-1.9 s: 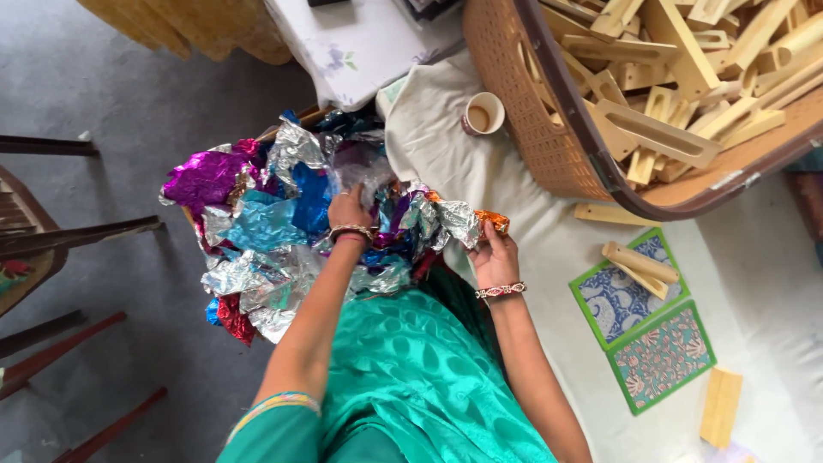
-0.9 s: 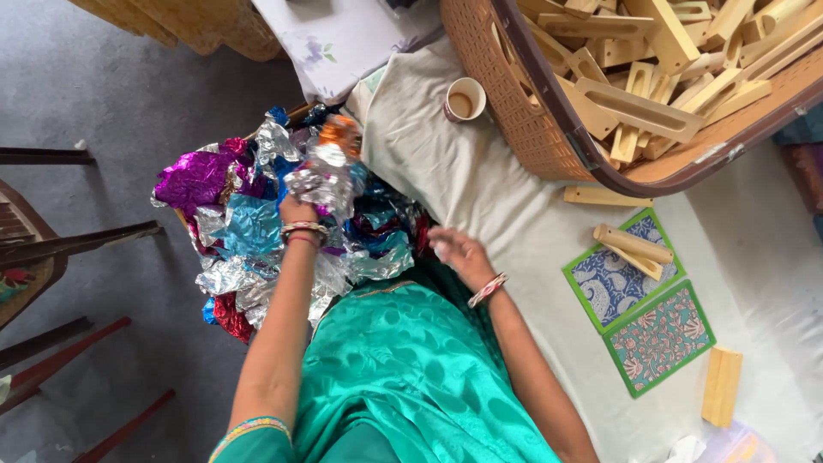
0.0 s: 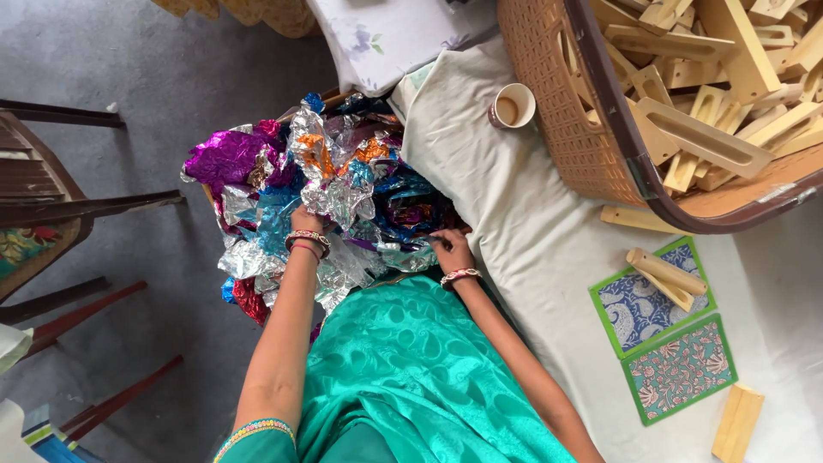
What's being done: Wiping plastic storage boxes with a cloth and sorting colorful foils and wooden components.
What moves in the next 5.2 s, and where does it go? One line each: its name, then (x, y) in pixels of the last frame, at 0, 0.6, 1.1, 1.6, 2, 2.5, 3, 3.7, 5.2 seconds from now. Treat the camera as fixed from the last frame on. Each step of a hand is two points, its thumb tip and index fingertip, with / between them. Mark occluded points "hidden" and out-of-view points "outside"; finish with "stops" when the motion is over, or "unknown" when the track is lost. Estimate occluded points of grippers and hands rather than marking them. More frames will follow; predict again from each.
orange and silver foil sheet: (338, 183) (366, 198) (353, 218) (357, 210) (316, 241) (300, 227) (285, 228) stops
crumpled orange foil sheet: hidden hidden hidden hidden (420, 176) (405, 187) (393, 200) (404, 223) (500, 207)
left hand: (323, 204)/(324, 198) (326, 226)/(328, 212) (295, 216)/(299, 206) (347, 241)/(331, 225) (299, 244)/(298, 238) (293, 227)/(257, 204) (354, 242)/(344, 195) (378, 219)/(344, 185) (434, 268)/(439, 223)
right hand: (430, 240)/(432, 234) (391, 201)/(396, 161) (406, 208)/(404, 187) (402, 214)/(405, 176) (449, 181)/(450, 160) (436, 217)/(437, 206) (428, 216)/(428, 208) (388, 271)/(383, 253) (529, 211)/(531, 199)

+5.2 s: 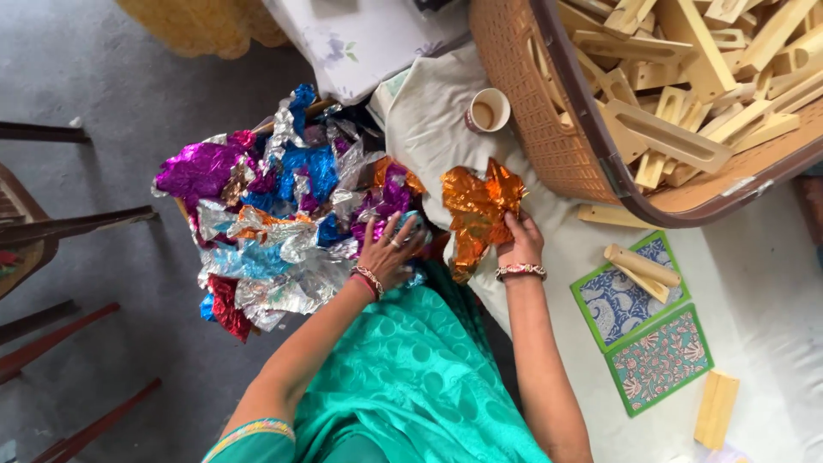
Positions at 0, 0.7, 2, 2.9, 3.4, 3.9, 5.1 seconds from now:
crumpled orange foil sheet: (481, 212) (406, 241) (394, 147) (394, 147) hidden hidden hidden
left hand: (417, 274)/(421, 229) (279, 195)/(287, 188) (323, 204)/(331, 210) (354, 181)/(341, 165) (326, 237)/(280, 198) (406, 239)/(401, 208) (358, 196)/(359, 176)
right hand: (510, 215)/(511, 203) (425, 228)/(418, 214) (398, 188)/(400, 180) (389, 237)/(390, 208) (439, 210)/(441, 207) (406, 216)/(421, 200) (384, 165)/(391, 147)

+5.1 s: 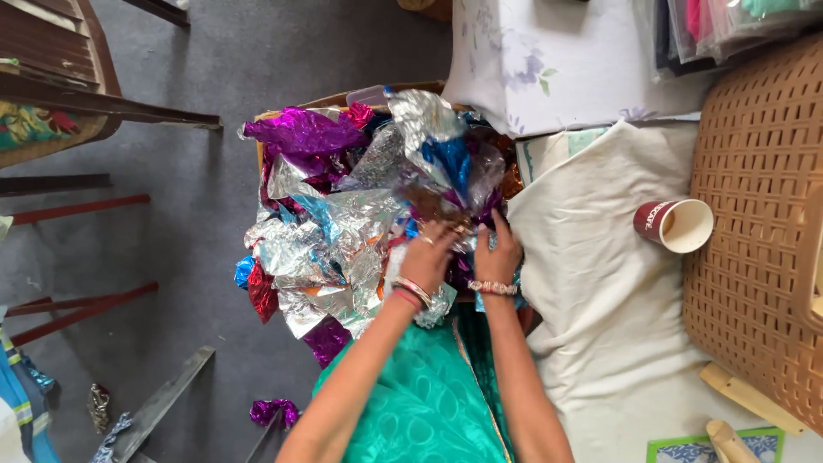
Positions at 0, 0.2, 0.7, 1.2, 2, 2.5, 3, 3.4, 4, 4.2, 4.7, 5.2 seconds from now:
long blue foil sheet: hidden hidden hidden hidden hidden hidden (426, 245) (398, 243) (387, 241) (373, 235) (346, 257) (337, 300)
left hand: (442, 254)/(450, 234) (468, 282)/(471, 252) (454, 295)/(463, 269) (307, 267)/(298, 257) (439, 297)/(449, 258) (412, 256)/(426, 244) (377, 256)/(388, 243) (342, 255)/(351, 242) (342, 257)/(346, 244) (303, 246)/(305, 235) (259, 254)/(273, 251) (249, 288)/(268, 284)
right hand: (479, 227)/(492, 209) (426, 230)/(433, 199) (465, 233)/(483, 207) (482, 203)/(496, 194) (464, 293)/(484, 271) (450, 278)/(481, 252) (505, 274)/(498, 268) (527, 284)/(517, 280) (434, 258)/(443, 222) (459, 248)/(460, 234) (462, 276)/(489, 253) (446, 251)/(448, 249)

